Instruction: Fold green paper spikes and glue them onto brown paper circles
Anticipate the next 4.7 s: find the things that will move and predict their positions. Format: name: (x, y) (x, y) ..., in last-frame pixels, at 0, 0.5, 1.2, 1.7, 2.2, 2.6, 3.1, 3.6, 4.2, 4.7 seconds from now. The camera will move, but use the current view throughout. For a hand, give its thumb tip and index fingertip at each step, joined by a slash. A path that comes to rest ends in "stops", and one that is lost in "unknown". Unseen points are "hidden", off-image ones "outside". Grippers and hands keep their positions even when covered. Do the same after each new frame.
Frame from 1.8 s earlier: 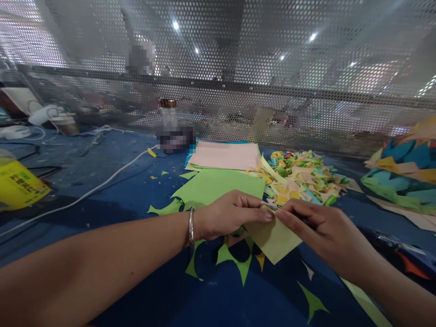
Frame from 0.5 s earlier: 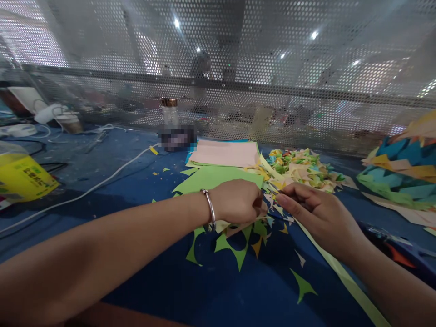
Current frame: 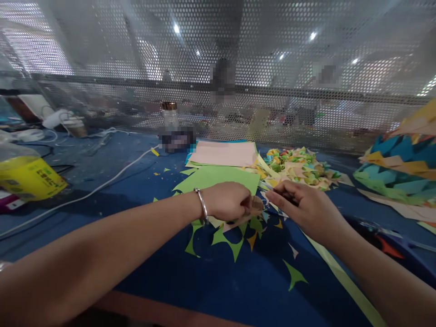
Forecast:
tiny thin pale paper strip: (264, 194) (257, 196) (246, 189) (248, 189) (245, 188) (258, 200) (262, 196) (262, 202) stops
left hand: (240, 214)/(243, 218) (256, 192)/(247, 188) (261, 196)/(250, 187) (264, 193)/(249, 185) (263, 193)/(249, 186) (264, 192)/(249, 183) (261, 198)/(251, 179) (268, 209)/(258, 190) (268, 212)/(259, 188) (268, 212)/(262, 191)
right hand: (264, 193)/(279, 207) (264, 209)/(271, 216) (264, 205)/(255, 202) (262, 203)/(256, 203) (262, 201)/(260, 200) (262, 203)/(261, 207) (266, 195)/(266, 197) (266, 197)/(267, 202) stops

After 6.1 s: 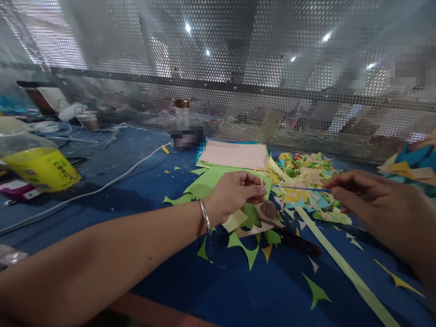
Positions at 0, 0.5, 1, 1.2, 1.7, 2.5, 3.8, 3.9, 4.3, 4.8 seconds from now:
tiny thin pale paper strip: (262, 183) (267, 188) (275, 192) (276, 193) (278, 191) (276, 198) (278, 203) (278, 204) (275, 205) (275, 199)
thin blue stick: (308, 189) (309, 190) (314, 187) (312, 187) (314, 186) (313, 190) (313, 198) stops
left hand: (267, 191)/(262, 188) (274, 196)/(267, 193) (279, 197)/(273, 193) (287, 203)/(277, 198) (282, 186)/(277, 196) (278, 193)/(278, 210) (289, 211)/(277, 206) (293, 200)/(277, 206) (281, 212)/(273, 208) (280, 206)/(271, 199)
right hand: (329, 192)/(327, 192) (318, 187)/(317, 193) (315, 183)/(308, 187) (315, 179)/(311, 183) (314, 178)/(311, 187) (316, 182)/(312, 190) (307, 195)/(308, 207) (309, 195)/(310, 207) (305, 202)/(302, 206) (301, 199)/(299, 203)

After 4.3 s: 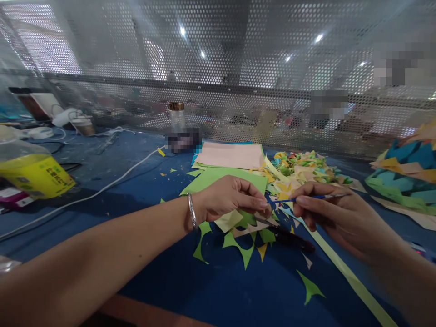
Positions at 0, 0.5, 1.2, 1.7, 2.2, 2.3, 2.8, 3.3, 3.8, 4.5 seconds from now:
tiny thin pale paper strip: (268, 204) (267, 198) (264, 193) (269, 192) (259, 182) (254, 179) (256, 180) (260, 185) (259, 183) (275, 207)
thin blue stick: (301, 199) (300, 196) (305, 192) (305, 191) (309, 185) (317, 185) (325, 187) hidden hidden (288, 214)
left hand: (273, 211)/(266, 207) (273, 206)/(264, 198) (269, 200)/(259, 187) (275, 201)/(265, 192) (264, 187)/(261, 182) (258, 183)/(257, 180) (260, 184)/(254, 181) (258, 187)/(260, 186) (260, 188)/(259, 185) (281, 214)/(272, 205)
right hand: (295, 200)/(293, 205) (291, 198)/(291, 201) (299, 187)/(301, 199) (299, 186)/(300, 198) (309, 177)/(311, 188) (311, 174)/(312, 187) (309, 178)/(311, 199) unknown

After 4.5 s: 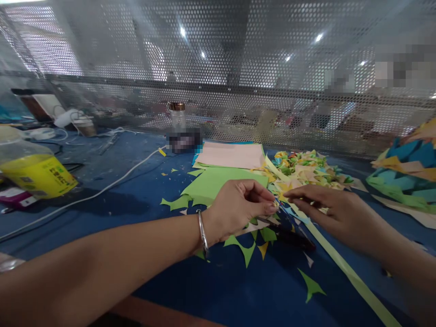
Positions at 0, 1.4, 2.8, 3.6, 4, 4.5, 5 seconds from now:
tiny thin pale paper strip: (276, 205) hidden (273, 206) (279, 202) (279, 202) (276, 198) (252, 188)
left hand: (282, 212)/(273, 204) (275, 213)/(280, 213) (272, 211)/(270, 213) (288, 211)/(275, 211) (280, 204)/(275, 208) (277, 201)/(271, 206) (254, 191)/(250, 198)
right hand: (297, 201)/(283, 200) (278, 213)/(279, 223) (277, 205)/(277, 217) (284, 203)/(279, 207) (283, 201)/(279, 204) (283, 201)/(279, 205) (285, 199)/(281, 203)

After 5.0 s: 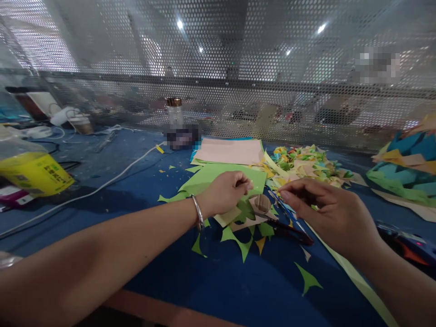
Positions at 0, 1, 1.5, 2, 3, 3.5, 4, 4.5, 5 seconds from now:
tiny thin pale paper strip: (249, 183) hidden hidden hidden (243, 191) hidden hidden hidden hidden
folded green paper spike: hidden hidden (276, 193) (279, 192) (239, 152) (268, 188) (274, 187) (280, 186) (278, 188)
left hand: (251, 187)/(248, 194) (269, 233)/(269, 233) (271, 198)/(268, 201) (277, 193)/(269, 195) (241, 154)/(236, 159) (274, 189)/(262, 189) (272, 184)/(275, 195) (279, 196)/(283, 191) (276, 194)/(279, 189)
right hand: (282, 194)/(279, 198) (276, 206)/(276, 215) (281, 190)/(285, 210) (270, 203)/(275, 207) (277, 195)/(280, 197) (274, 193)/(275, 197) (274, 193)/(269, 194) (276, 191)/(282, 209) (274, 194)/(277, 200)

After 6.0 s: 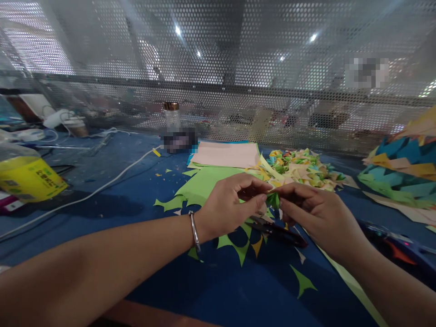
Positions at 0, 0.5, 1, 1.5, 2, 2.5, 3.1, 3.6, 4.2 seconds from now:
folded green paper spike: (273, 200) (269, 205) (269, 207) (265, 218) (266, 228) (273, 206) stops
left hand: (268, 202)/(272, 195) (265, 206)/(260, 201) (265, 201)/(262, 200) (264, 212)/(262, 211) (259, 224)/(264, 215) (261, 199)/(266, 202) (262, 202)/(271, 209) (261, 205)/(272, 211) (262, 205)/(270, 205)
right hand: (277, 201)/(268, 199) (273, 206)/(265, 206) (274, 209)/(268, 211) (269, 217)/(262, 210) (265, 230)/(264, 234) (277, 210)/(274, 212) (278, 210)/(274, 212) (275, 208)/(275, 212) (281, 209)/(275, 211)

